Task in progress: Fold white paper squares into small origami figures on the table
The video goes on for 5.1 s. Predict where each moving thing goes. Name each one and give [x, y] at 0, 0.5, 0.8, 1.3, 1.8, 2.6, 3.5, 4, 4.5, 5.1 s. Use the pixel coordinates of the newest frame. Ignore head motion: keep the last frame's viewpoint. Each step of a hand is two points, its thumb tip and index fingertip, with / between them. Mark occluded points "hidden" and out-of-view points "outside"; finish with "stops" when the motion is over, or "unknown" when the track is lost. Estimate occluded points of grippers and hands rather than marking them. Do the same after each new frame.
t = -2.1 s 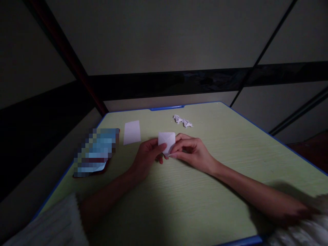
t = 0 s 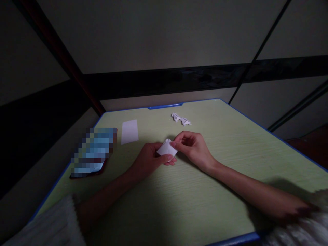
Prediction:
folded white paper: [167, 150] [169, 155] [167, 155] [169, 158] [168, 165] [167, 157] [175, 163] [178, 167] [175, 164] [175, 159]
left hand: [175, 156]/[175, 154] [173, 150]/[177, 158] [172, 150]/[177, 158] [174, 155]/[172, 163] [168, 152]/[162, 165] [162, 148]/[157, 165] [172, 156]/[168, 166] [172, 157]/[166, 170] [173, 155]/[165, 166] [171, 149]/[163, 165]
right hand: [169, 145]/[176, 145] [170, 147]/[174, 150] [169, 147]/[174, 148] [169, 150]/[177, 160] [168, 155]/[177, 161] [167, 151]/[173, 159] [171, 152]/[178, 159] [167, 155]/[184, 160] [171, 154]/[184, 159] [176, 140]/[181, 154]

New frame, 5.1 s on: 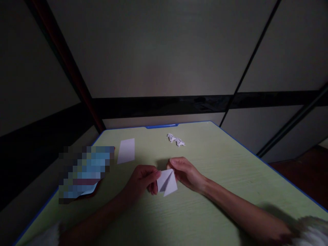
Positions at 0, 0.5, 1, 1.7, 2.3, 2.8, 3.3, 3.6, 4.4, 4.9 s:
folded white paper: [167, 182] [169, 184] [170, 183] [163, 174] [164, 172] [160, 175] [158, 174] [159, 177] [158, 167] [156, 166]
left hand: [164, 172]/[157, 187] [166, 174]/[159, 187] [166, 173]/[160, 186] [158, 164]/[155, 175] [158, 171]/[162, 164] [160, 165]/[157, 172] [159, 163]/[158, 173] [163, 166]/[160, 173] [157, 161]/[155, 173] [153, 159]/[151, 170]
right hand: [169, 163]/[173, 177] [168, 173]/[176, 181] [168, 173]/[175, 180] [164, 175]/[172, 176] [163, 173]/[172, 176] [160, 182]/[167, 177] [161, 177]/[164, 178] [160, 178]/[165, 184] [162, 167]/[166, 176] [161, 185]/[165, 177]

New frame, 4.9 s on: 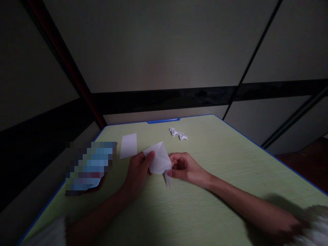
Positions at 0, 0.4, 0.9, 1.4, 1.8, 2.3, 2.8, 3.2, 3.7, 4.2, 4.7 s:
folded white paper: [159, 159] [163, 168] [170, 157] [173, 152] [169, 156] [171, 157] [172, 160] [168, 167] [165, 174] [163, 176] [165, 181]
left hand: [155, 153]/[154, 164] [161, 157]/[160, 167] [170, 171]/[167, 167] [165, 162]/[161, 159] [168, 169]/[168, 159] [168, 167]/[168, 163] [170, 172]/[169, 167] [164, 162]/[164, 154] [164, 163]/[165, 163] [164, 161]/[163, 163] [165, 163]/[165, 169]
right hand: [165, 178]/[168, 170] [165, 168]/[169, 176] [170, 154]/[173, 164] [168, 163]/[171, 162] [168, 161]/[170, 162] [173, 151]/[173, 156] [175, 150]/[174, 154] [171, 154]/[173, 161] [167, 161]/[171, 166] [165, 165]/[170, 167] [164, 166]/[170, 168]

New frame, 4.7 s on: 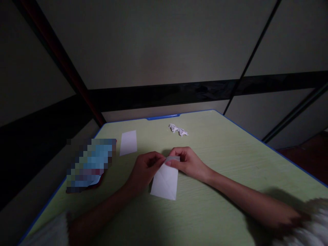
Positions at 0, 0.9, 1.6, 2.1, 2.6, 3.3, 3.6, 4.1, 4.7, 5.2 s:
left hand: [165, 159]/[165, 165] [159, 160]/[165, 158] [163, 159]/[164, 162] [165, 159]/[162, 167] [166, 160]/[162, 168] [164, 156]/[159, 164] [168, 162]/[163, 165] [165, 158]/[161, 165] [170, 163]/[165, 171] [168, 159]/[159, 170]
right hand: [164, 163]/[170, 164] [167, 167]/[168, 161] [168, 159]/[173, 168] [171, 154]/[176, 165] [168, 161]/[176, 171] [166, 164]/[172, 172] [167, 165]/[173, 171] [165, 163]/[174, 169] [167, 159]/[175, 168] [166, 156]/[175, 167]

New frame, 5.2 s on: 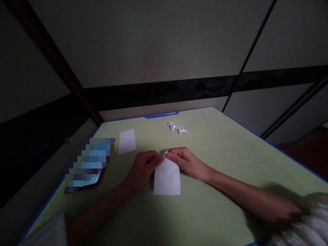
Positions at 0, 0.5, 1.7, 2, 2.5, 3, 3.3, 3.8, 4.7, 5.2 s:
folded white paper: [167, 176] [164, 172] [172, 152] [167, 150] [168, 155] [171, 157] [171, 159] [171, 161] [171, 160] [168, 158]
left hand: [167, 157]/[158, 168] [162, 154]/[154, 165] [166, 160]/[161, 162] [163, 155]/[160, 157] [163, 156]/[161, 155] [164, 159]/[168, 158] [164, 158]/[168, 160] [165, 162]/[165, 153] [169, 162]/[166, 152] [164, 157]/[163, 152]
right hand: [165, 154]/[174, 165] [166, 156]/[175, 164] [170, 151]/[175, 135] [165, 162]/[165, 148] [165, 155]/[169, 162] [169, 150]/[171, 158] [168, 151]/[168, 155] [165, 160]/[167, 158] [165, 162]/[170, 158] [163, 166]/[167, 159]

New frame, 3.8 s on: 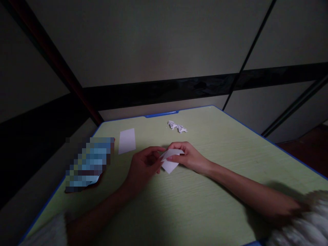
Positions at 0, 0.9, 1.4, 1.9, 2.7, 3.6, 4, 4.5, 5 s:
folded white paper: [171, 160] [172, 159] [168, 156] [165, 156] [166, 161] [167, 162] [169, 164] stops
left hand: [165, 161]/[165, 152] [169, 161]/[166, 151] [164, 156]/[163, 151] [162, 154]/[162, 156] [164, 157]/[165, 158] [166, 154]/[164, 160] [167, 159]/[165, 163] [165, 161]/[168, 153] [164, 162]/[169, 154]
right hand: [165, 159]/[167, 157] [166, 161]/[170, 157] [163, 165]/[167, 158] [165, 160]/[168, 156] [169, 149]/[170, 157] [167, 154]/[173, 161] [169, 151]/[174, 162] [166, 154]/[172, 163] [166, 156]/[168, 160]

